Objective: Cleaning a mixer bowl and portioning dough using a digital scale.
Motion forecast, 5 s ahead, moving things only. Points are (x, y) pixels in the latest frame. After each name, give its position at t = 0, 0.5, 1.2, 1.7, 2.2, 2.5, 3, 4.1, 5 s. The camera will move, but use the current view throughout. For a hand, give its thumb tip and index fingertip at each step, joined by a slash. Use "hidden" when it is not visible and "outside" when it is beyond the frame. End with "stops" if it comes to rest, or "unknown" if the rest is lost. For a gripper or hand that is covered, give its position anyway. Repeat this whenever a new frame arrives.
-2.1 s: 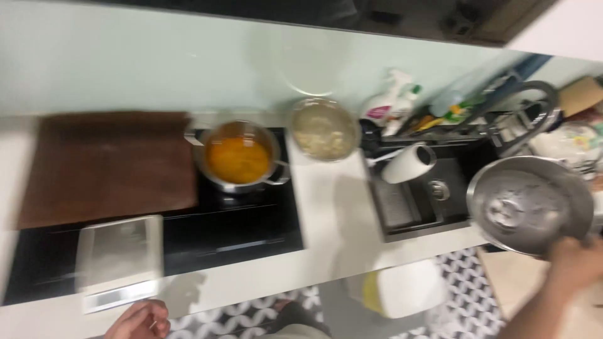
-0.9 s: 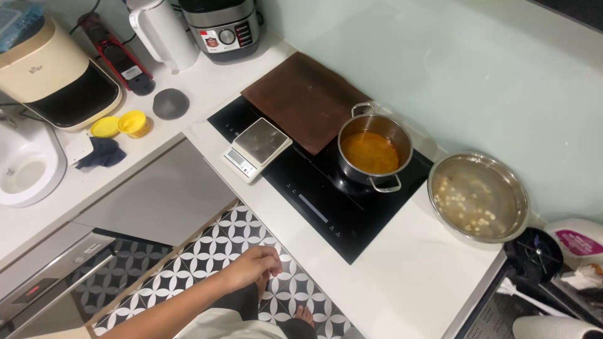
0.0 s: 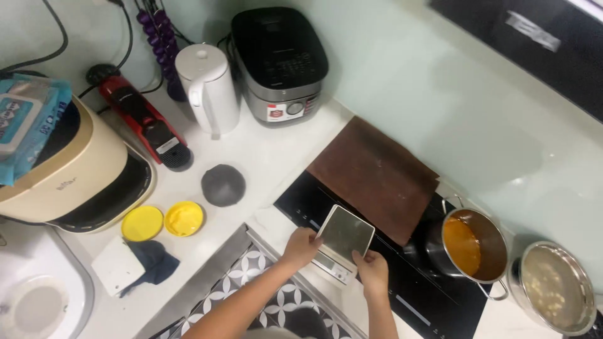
white digital kitchen scale: (340, 243) (294, 209) (322, 214) (302, 203) (302, 203) (302, 203) (302, 203) (313, 213) (257, 188)
small yellow tub: (185, 218) (185, 218) (185, 218) (182, 212) (217, 159) (246, 138) (245, 126) stops
flat yellow lid: (142, 223) (142, 223) (142, 223) (142, 223) (167, 192) (118, 193) hidden (116, 179) (116, 179)
white dough scraper: (117, 266) (117, 266) (117, 266) (117, 266) (117, 266) (117, 266) (105, 253) (144, 184) (232, 190)
large dark grey dough lump: (223, 186) (223, 186) (223, 186) (223, 186) (223, 186) (223, 186) (222, 189) (189, 188) (189, 188)
left hand: (321, 239)/(315, 241) (264, 212)/(261, 211) (154, 222)/(123, 210) (128, 210)/(123, 207) (148, 215)/(155, 204) (120, 214)/(119, 205) (111, 252)/(85, 264) (157, 190)/(146, 189) (229, 178)/(234, 175)
right hand: (354, 252)/(356, 251) (309, 204)/(312, 198) (340, 213)/(343, 207) (179, 237)/(179, 190) (208, 178)/(222, 137) (237, 153)/(253, 120) (215, 176)/(227, 165) (321, 225)/(346, 217) (271, 190)/(278, 193)

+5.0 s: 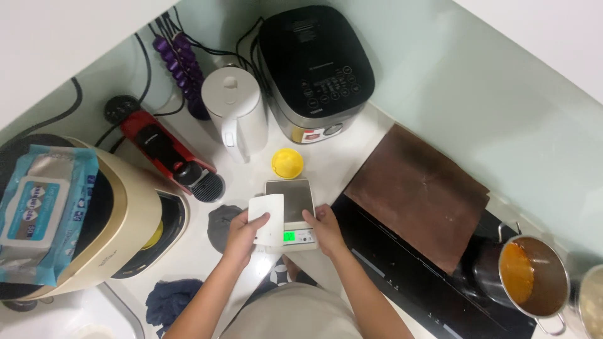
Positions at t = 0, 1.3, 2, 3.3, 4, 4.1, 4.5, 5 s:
white digital kitchen scale: (291, 214) (280, 201) stops
white dough scraper: (267, 220) (194, 249) (159, 320) (222, 244) (208, 249) (217, 251) (213, 259) (218, 264)
large dark grey dough lump: (223, 227) (221, 228) (212, 246) (189, 242) stops
small dark grey dough piece: hidden hidden hidden (246, 247) (241, 256) (244, 256) (269, 209) (278, 189)
left hand: (267, 216)/(270, 208) (194, 247)/(200, 237) (166, 319)/(169, 311) (233, 258)/(227, 251) (224, 264)/(216, 257) (234, 264)/(227, 255) (225, 255)/(214, 253) (224, 254)/(219, 252)
right hand: (305, 212)/(312, 213) (226, 235)/(222, 218) (232, 233)/(228, 220) (249, 253)/(242, 241) (245, 267)/(233, 245) (245, 267)/(237, 249) (268, 221)/(268, 200) (230, 246)/(213, 234)

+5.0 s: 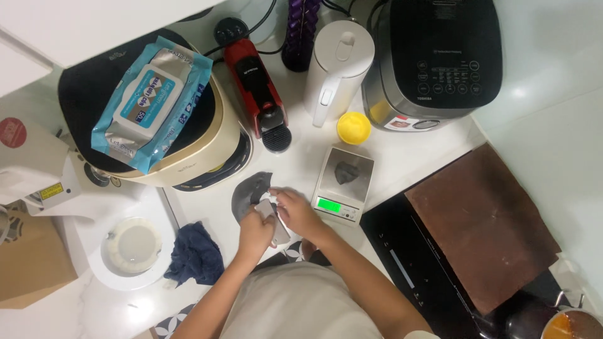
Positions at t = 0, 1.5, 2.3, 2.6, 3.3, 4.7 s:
white dough scraper: (273, 222) (273, 215) (253, 222) (239, 210) (255, 219) (255, 219)
left hand: (272, 212)/(267, 208) (271, 208)/(268, 208) (256, 219)/(240, 216) (280, 201)/(268, 181) (353, 184)/(355, 167) (359, 243)/(364, 230)
right hand: (281, 208)/(270, 190) (280, 213)/(271, 198) (290, 200)/(286, 191) (353, 166)/(355, 159) (375, 176)/(358, 163) (403, 164)/(312, 146)

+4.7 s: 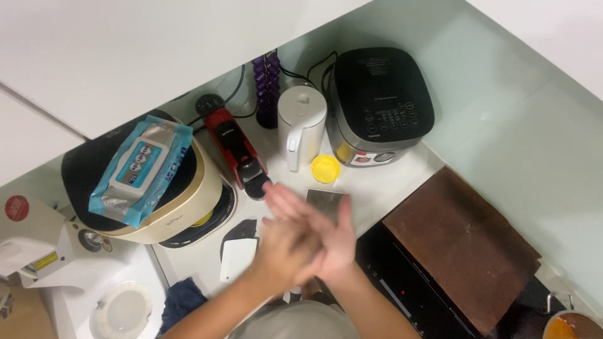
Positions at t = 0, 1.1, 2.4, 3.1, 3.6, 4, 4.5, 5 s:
small dark grey dough piece: hidden hidden (323, 268) (316, 261) (319, 265) (321, 267) (319, 257) (317, 246)
left hand: (330, 266)/(331, 252) (334, 259)/(333, 249) (332, 270)/(330, 262) (338, 265)/(333, 260) (338, 270)/(334, 264) (329, 266)/(330, 255) (347, 274)/(346, 262) (336, 259)/(333, 245)
right hand: (354, 189)/(276, 184) (342, 193)/(265, 190) (354, 195)/(272, 191) (365, 195)/(285, 185) (357, 201)/(275, 195) (369, 201)/(288, 189) (365, 203)/(279, 195) (359, 205)/(280, 198)

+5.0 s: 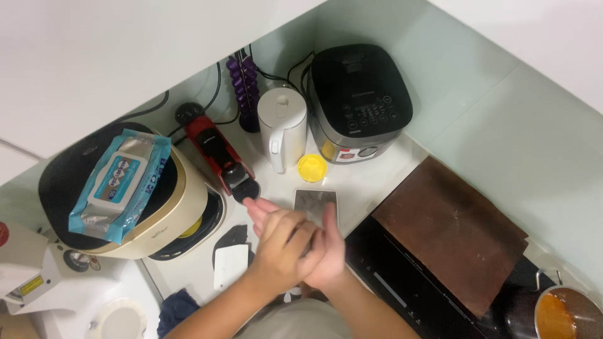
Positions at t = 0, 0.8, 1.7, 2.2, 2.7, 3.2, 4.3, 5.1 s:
small dark grey dough piece: (303, 243) (309, 263) hidden hidden hidden (420, 331) (389, 248) (401, 223)
left hand: (323, 255)/(318, 241) (325, 266)/(321, 254) (325, 303)/(324, 297) (371, 331)/(372, 320) (414, 321)/(419, 315) (428, 337)/(434, 328) (393, 258)/(396, 246) (280, 230)/(275, 220)
right hand: (339, 199)/(264, 199) (348, 199)/(269, 199) (364, 242)/(284, 220) (395, 273)/(313, 248) (461, 286)/(376, 256) (480, 281)/(394, 250) (418, 250)/(404, 242) (409, 255)/(419, 244)

